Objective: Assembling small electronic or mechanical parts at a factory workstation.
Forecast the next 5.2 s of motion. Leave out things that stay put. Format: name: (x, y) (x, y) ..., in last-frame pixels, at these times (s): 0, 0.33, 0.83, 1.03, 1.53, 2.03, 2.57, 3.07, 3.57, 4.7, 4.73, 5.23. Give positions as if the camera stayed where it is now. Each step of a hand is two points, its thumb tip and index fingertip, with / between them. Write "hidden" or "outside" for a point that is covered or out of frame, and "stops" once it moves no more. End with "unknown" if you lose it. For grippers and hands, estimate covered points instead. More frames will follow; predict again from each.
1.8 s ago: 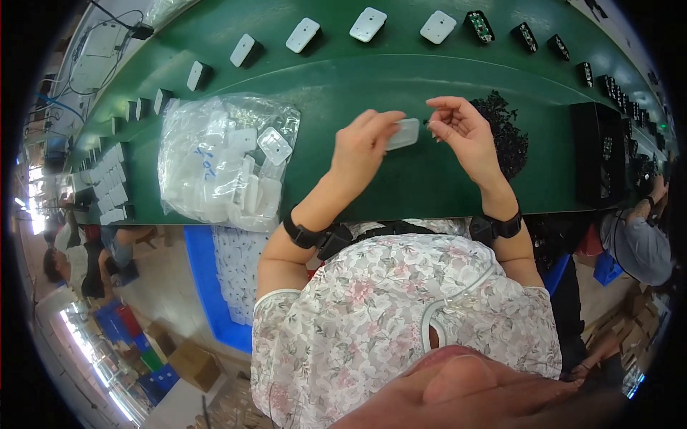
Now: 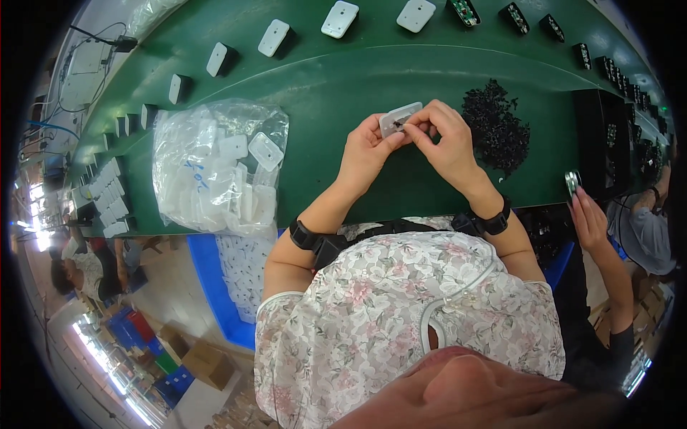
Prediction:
white plastic cover: (399, 118) (402, 114) (418, 126) (420, 124) (388, 112) (390, 114) (400, 114) (410, 113) (420, 113) (495, 85) (477, 67) (446, 11)
black housing with circuit board: (463, 11) (463, 11) (463, 11) (463, 11) (453, 4) (458, 55) (399, 109) (402, 105) (399, 103) (476, 82) (473, 75) (437, 19)
small black plastic pin: (398, 123) (400, 121) (388, 117) (384, 116) (374, 112) (377, 114) hidden hidden hidden hidden hidden hidden
left hand: (398, 128)/(400, 117) (395, 125)/(399, 117) (400, 132)/(406, 124) (392, 130)/(397, 114) (361, 107)/(368, 100) (382, 131)/(362, 95) (373, 123)/(386, 92) (375, 129)/(393, 100) (375, 107)/(375, 91) (434, 74)/(432, 71) (434, 61)/(431, 62) (419, 16)/(407, 21)
right hand: (412, 127)/(417, 124) (407, 126)/(413, 125) (413, 133)/(424, 121) (410, 129)/(424, 120) (437, 12)/outside (442, 61)/(451, 41) (417, 118)/(404, 92) (415, 123)/(399, 99) (404, 119)/(397, 89) (466, 89)/(468, 70) (471, 88)/(480, 69) (478, 121)/(487, 116)

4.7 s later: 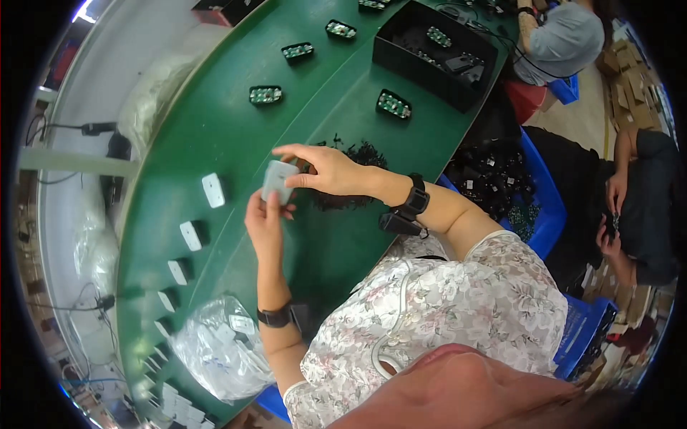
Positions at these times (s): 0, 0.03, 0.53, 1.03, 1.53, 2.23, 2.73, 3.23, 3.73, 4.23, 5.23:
white plastic cover: (279, 182) (271, 172) (244, 131) (199, 204) stops
white plastic cover: (243, 324) (243, 324) (243, 324) (243, 324) (242, 308) (278, 274) (284, 260) (281, 251) (279, 245) (281, 242) (269, 245)
black housing with circuit board: (290, 172) (286, 168) (254, 133) (199, 222) stops
small black plastic pin: hidden hidden hidden hidden hidden (291, 223) (288, 235) (283, 239) (288, 241) (288, 244) (269, 245)
left hand: (275, 188)/(276, 182) (267, 178)/(271, 176) (244, 143)/(244, 151) (286, 255)/(273, 254) (247, 301)/(225, 304) (288, 275)/(266, 273) (289, 252)/(282, 244) (284, 244)/(281, 241) (288, 252)/(283, 238) (290, 249)/(289, 240) (257, 248)/(256, 241)
right hand: (293, 181)/(286, 162) (295, 176)/(291, 153) (339, 174)/(338, 165) (340, 155)/(342, 150) (325, 171)/(317, 164) (296, 221)/(293, 218) (286, 231)/(293, 229) (287, 234)/(290, 233) (297, 236)/(297, 232) (295, 239)/(297, 236) (260, 171)/(251, 154)

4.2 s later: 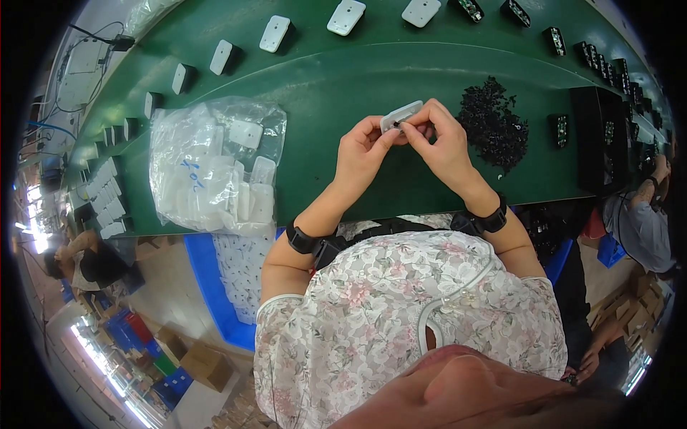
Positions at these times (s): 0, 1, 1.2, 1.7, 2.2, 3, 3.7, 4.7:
white plastic cover: (401, 116) (374, 106) (363, 107) (362, 96) (362, 96) (362, 96) (362, 96) (374, 99)
black housing with circuit board: (467, 8) (467, 8) (449, 2) (423, 80) (409, 115) (413, 126) (405, 126) (405, 74)
small black plastic pin: (397, 123) (365, 106) (358, 104) hidden hidden hidden (364, 99) (376, 99)
left hand: (393, 130)/(396, 121) (354, 98)/(357, 91) (352, 84)/(355, 84) (417, 109)/(402, 64) (403, 128)/(401, 93) (420, 150)/(408, 101) (397, 134)/(398, 104) (361, 112)/(357, 80)
right hand: (408, 126)/(413, 125) (433, 47)/(441, 28) (447, 8)/outside (455, 58)/(430, 68) (425, 119)/(422, 101) (420, 129)/(430, 103) (418, 128)/(414, 117) (415, 83)/(410, 58)

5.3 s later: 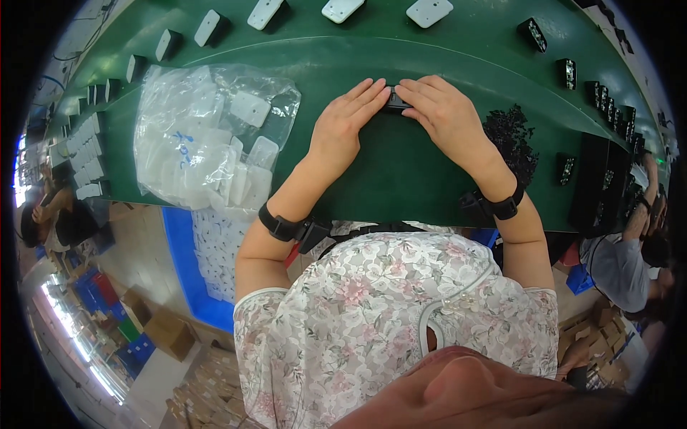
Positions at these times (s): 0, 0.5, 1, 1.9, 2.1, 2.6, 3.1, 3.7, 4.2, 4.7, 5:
white plastic cover: (404, 97) (409, 96) (480, 66) (477, 28) stops
white plastic cover: (250, 108) (250, 108) (250, 108) (250, 108) (251, 107) (361, 117) (447, 137) (444, 115) (442, 120) (431, 136) (374, 101)
black housing with circuit board: (395, 99) (409, 82) (479, 77) (476, 39) stops
small black plastic pin: hidden hidden hidden hidden hidden (448, 120) (440, 126) (435, 120) (431, 126) (389, 105) (367, 97)
left hand: (360, 114)/(388, 90) (395, 93)/(392, 75) (465, 61)/(458, 60) (381, 110)/(369, 101) (268, 113)/(255, 109) (337, 123)/(338, 98) (431, 127)/(438, 122) (427, 125)/(432, 119) (432, 130)/(432, 127) (415, 141)/(422, 136) (358, 89)/(360, 79)
right hand: (411, 111)/(401, 88) (422, 87)/(414, 60) (507, 84)/(512, 64) (536, 122)/(538, 121) (539, 116)/(538, 110) (460, 124)/(459, 104) (448, 130)/(451, 114) (447, 126)/(456, 126) (443, 128)/(448, 126) (426, 141)/(439, 135) (520, 130)/(543, 119)

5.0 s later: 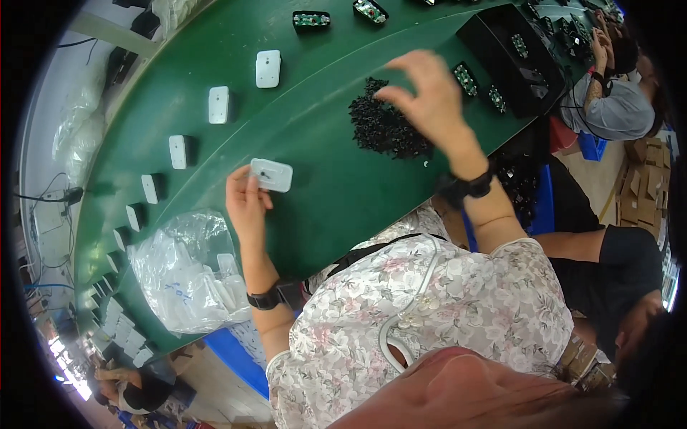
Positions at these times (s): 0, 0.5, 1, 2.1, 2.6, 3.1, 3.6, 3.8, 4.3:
white plastic cover: (270, 175) (273, 178) (263, 191) (265, 185) (188, 146) (186, 146) (164, 173) stops
black housing with circuit board: (465, 79) (344, 126) (265, 187) (246, 183) (199, 148) (198, 147) (176, 172) stops
small black plastic pin: hidden hidden hidden hidden hidden hidden hidden (380, 89) (351, 120)
left hand: (254, 176)/(251, 167) (286, 185)/(258, 167) (257, 202)/(248, 174) (264, 186)/(256, 175) (192, 147)/(192, 151) (195, 143)/(182, 159) (213, 217)/(211, 225) (191, 250)/(185, 256) (195, 231)/(190, 232)
right hand: (386, 96)/(396, 66) (360, 132)/(350, 104) (297, 180)/(275, 166) (279, 173)/(257, 153) (283, 128)/(270, 111) (377, 98)/(376, 78) (375, 100)/(386, 95) (374, 89)/(380, 86) (356, 116)/(346, 112)

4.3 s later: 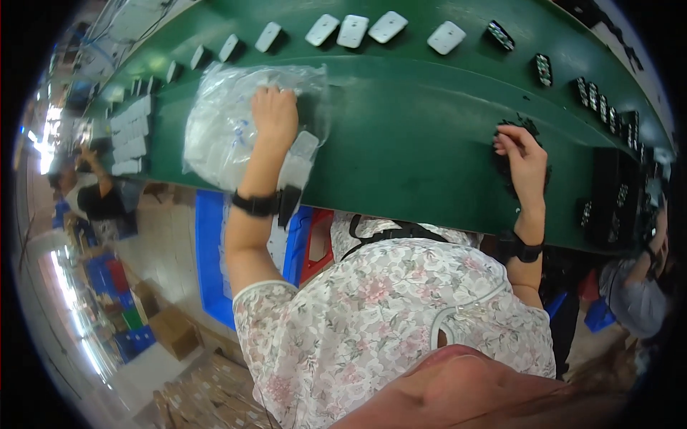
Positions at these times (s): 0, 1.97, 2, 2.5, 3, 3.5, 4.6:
white plastic cover: hidden (444, 132) (444, 130) (408, 113) (436, 110) hidden (455, 108)
black housing with circuit board: (499, 35) (499, 35) (499, 35) (483, 30) (484, 92) (439, 109) (455, 96)
small black plastic pin: (497, 134) (435, 133) (435, 131) (405, 108) (437, 109) hidden hidden
left hand: (292, 101)/(286, 98) (436, 133)/(441, 129) (434, 131)/(439, 126) (404, 93)/(403, 87) (420, 121)/(424, 98) (403, 119)/(427, 100) (446, 106)/(445, 96)
right hand: (503, 134)/(498, 125) (446, 137)/(456, 131) (446, 135)/(456, 131) (477, 35)/(487, 20) (484, 105)/(484, 83) (443, 122)/(438, 101) (462, 111)/(464, 91)

